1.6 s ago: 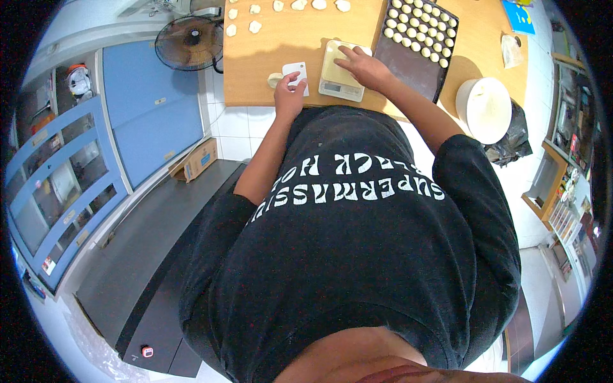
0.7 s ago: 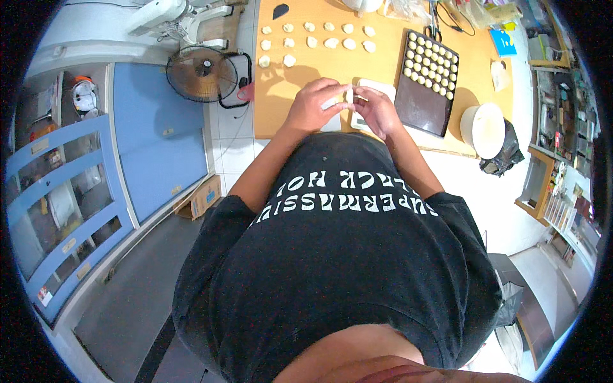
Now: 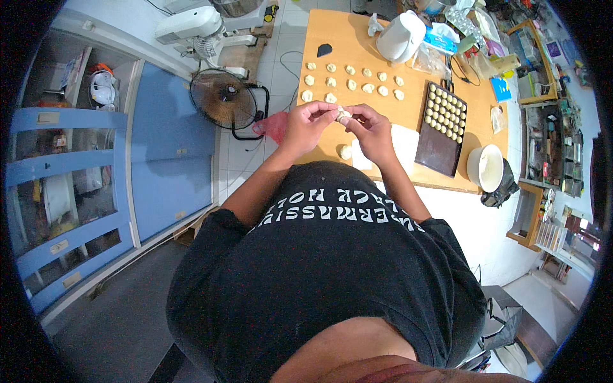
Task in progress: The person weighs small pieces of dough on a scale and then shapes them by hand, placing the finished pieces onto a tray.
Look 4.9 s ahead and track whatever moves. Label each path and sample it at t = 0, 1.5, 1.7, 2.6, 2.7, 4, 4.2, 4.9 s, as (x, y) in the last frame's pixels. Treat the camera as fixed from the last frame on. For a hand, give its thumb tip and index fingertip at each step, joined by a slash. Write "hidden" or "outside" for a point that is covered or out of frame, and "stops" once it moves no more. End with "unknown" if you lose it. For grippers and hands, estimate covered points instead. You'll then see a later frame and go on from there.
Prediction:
shaped dough piece: (342, 115) (408, 122) (412, 119) (432, 131) (432, 132) (425, 132) (427, 134) (421, 133)
left hand: (335, 114)/(338, 109) (395, 126)/(393, 123) (398, 127)/(397, 123) (421, 128)/(418, 121) (419, 129)/(416, 121) (417, 137)/(414, 130) (416, 138)/(412, 133) (411, 138)/(409, 126)
right hand: (344, 119)/(343, 113) (405, 134)/(404, 123) (410, 130)/(409, 123) (428, 132)/(428, 129) (428, 133)/(427, 129) (430, 129)/(427, 120) (426, 135)/(421, 129) (421, 132)/(419, 131)

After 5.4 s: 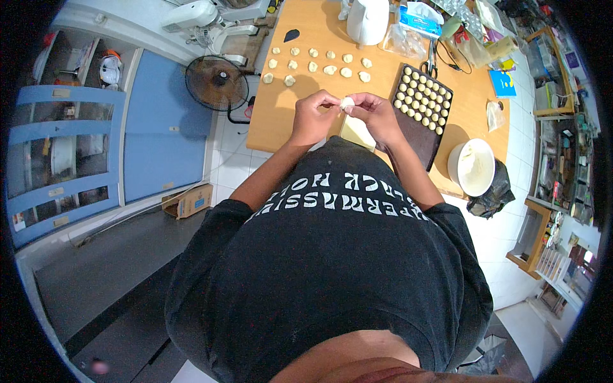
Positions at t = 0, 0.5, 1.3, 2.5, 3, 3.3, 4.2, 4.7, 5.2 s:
shaped dough piece: (347, 102) (344, 101) (316, 97) (309, 80) stops
white plastic dough scraper: (313, 131) (313, 131) (313, 131) (313, 131) (313, 131) (313, 131) (308, 126) (325, 127) (318, 127)
large dough lump: (301, 133) (301, 133) (301, 133) (301, 133) (301, 133) (301, 133) (300, 134) (315, 132) (312, 133)
left hand: (339, 107)/(338, 103) (339, 105)/(333, 95) (271, 121)/(257, 111) (233, 110)/(230, 95) (225, 109)/(228, 101) (239, 113)/(242, 107) (301, 140)/(302, 131) (316, 137)/(316, 131) (312, 137)/(314, 131)
right hand: (348, 108)/(346, 103) (352, 109)/(352, 101) (317, 101)/(322, 100) (316, 100)/(316, 87) (321, 93)/(322, 86) (320, 107)/(326, 102) (314, 136)/(321, 128) (327, 140)/(330, 130) (320, 138)/(324, 130)

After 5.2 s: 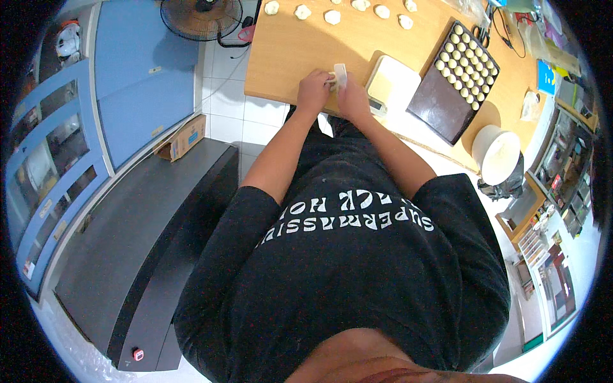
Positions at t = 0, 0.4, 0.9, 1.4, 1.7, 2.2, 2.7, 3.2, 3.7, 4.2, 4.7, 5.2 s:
white plastic dough scraper: (340, 77) (332, 70) (337, 72) (395, 110) (390, 115) (352, 69) (334, 63) (334, 63) (334, 63) (334, 63) (334, 63) (330, 59)
large dough lump: (330, 80) (325, 80) (318, 85) (335, 83) (317, 84) (317, 84) (317, 84) (317, 84) (317, 84) (317, 84) (317, 82) (305, 77)
small dough piece: hidden hidden hidden hidden (333, 70) (306, 50) (310, 60) (368, 81) (390, 77) (397, 81) stops
left hand: (329, 83)/(331, 76) (328, 81)/(329, 74) (319, 86)/(321, 79) (334, 82)/(337, 77) (330, 73)/(331, 69) (303, 53)/(310, 42) (316, 66)/(319, 55) (367, 82)/(367, 76) (386, 80)/(390, 70) (365, 95)/(353, 76) (317, 85)/(320, 72) (305, 85)/(305, 73)
right hand: (340, 87)/(344, 77) (333, 82)/(337, 76) (337, 86)/(342, 72) (390, 109)/(397, 100) (384, 113)/(392, 105) (350, 79)/(361, 72) (358, 84)/(369, 80) (401, 111)/(403, 108) (443, 114)/(441, 110) (426, 110)/(423, 108) (389, 81)/(391, 77) (331, 74)/(347, 58)

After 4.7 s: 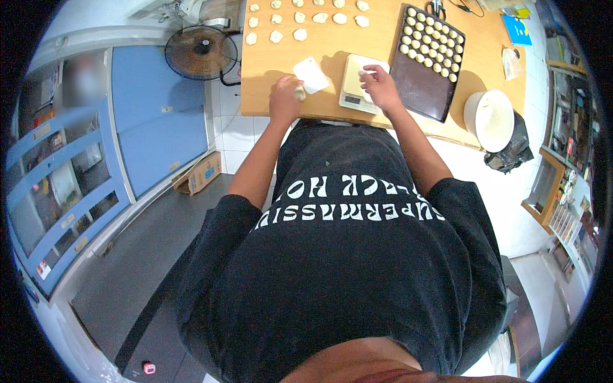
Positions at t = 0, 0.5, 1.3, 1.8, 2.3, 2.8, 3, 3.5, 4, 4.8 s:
white plastic dough scraper: (310, 75) (305, 71) (305, 92) (296, 85) (290, 83) (296, 97) (318, 81) (318, 68) stops
large dough lump: (299, 93) (289, 92) (285, 89) (286, 89) (281, 90) (276, 91) stops
tiny dough scrap: hidden hidden hidden hidden hidden hidden (293, 85) (294, 81) (310, 83) (387, 72)
left hand: (300, 96)/(300, 85) (291, 100)/(290, 89) (288, 95)/(288, 85) (291, 92)/(290, 86) (288, 89)/(288, 86) (282, 94)/(275, 81) (282, 94)/(277, 79) (255, 102)/(248, 87) (289, 85)/(290, 75) (348, 79)/(341, 69)
right hand: (358, 74)/(361, 72) (312, 85)/(322, 68) (319, 101)/(325, 88) (301, 99)/(307, 91) (296, 95)/(298, 90) (305, 108)/(310, 100) (318, 89)/(328, 81) (296, 91)/(295, 87) (316, 80)/(315, 79) (388, 72)/(391, 64)

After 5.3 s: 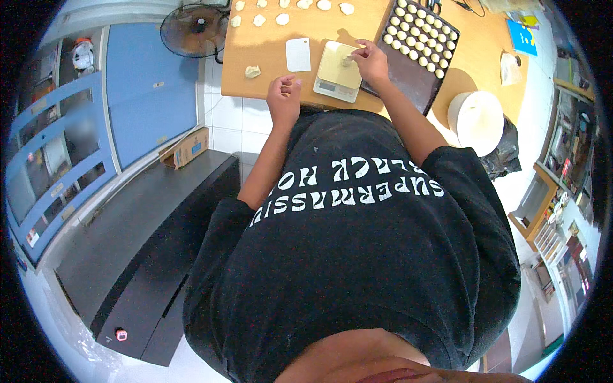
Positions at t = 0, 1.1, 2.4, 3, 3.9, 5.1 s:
small dough piece: (345, 61) (333, 57) (211, 58) (195, 65) (200, 57) (213, 45)
left hand: (299, 82)/(294, 79) (300, 76)/(296, 70) (212, 63)/(214, 53) (199, 63)/(198, 47) (204, 51)/(212, 49) (212, 48)/(218, 40)
right hand: (353, 57)/(358, 44) (335, 61)/(344, 35) (223, 54)/(224, 55) (204, 69)/(209, 55) (207, 64)/(207, 52) (220, 46)/(230, 29)

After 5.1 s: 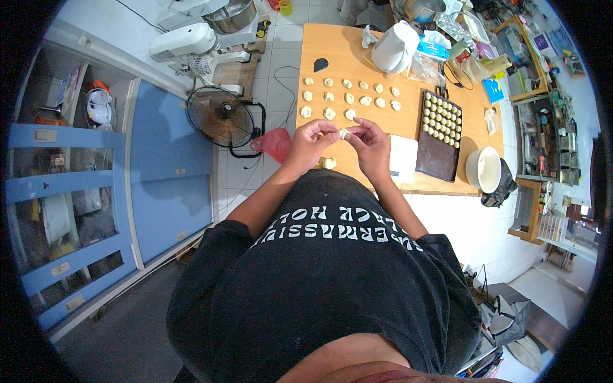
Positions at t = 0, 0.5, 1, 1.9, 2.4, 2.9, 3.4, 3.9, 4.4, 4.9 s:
small dough piece: (344, 133) (339, 131) (340, 136) (334, 147) (342, 152) (374, 149) (411, 160) (390, 156) stops
left hand: (338, 135)/(337, 128) (334, 133)/(332, 130) (336, 136)/(337, 133) (324, 144)/(331, 144) (335, 148)/(339, 147) (351, 141)/(355, 144) (357, 154)/(355, 155) (369, 173)/(369, 174) (376, 177)/(374, 176) (340, 173)/(336, 170)
right hand: (348, 135)/(354, 120) (351, 140)/(347, 126) (345, 141)/(349, 122) (339, 157)/(342, 143) (348, 156)/(348, 150) (374, 155)/(376, 147) (409, 160)/(410, 157) (416, 149)/(417, 147) (421, 165)/(418, 164) (372, 182)/(373, 179)

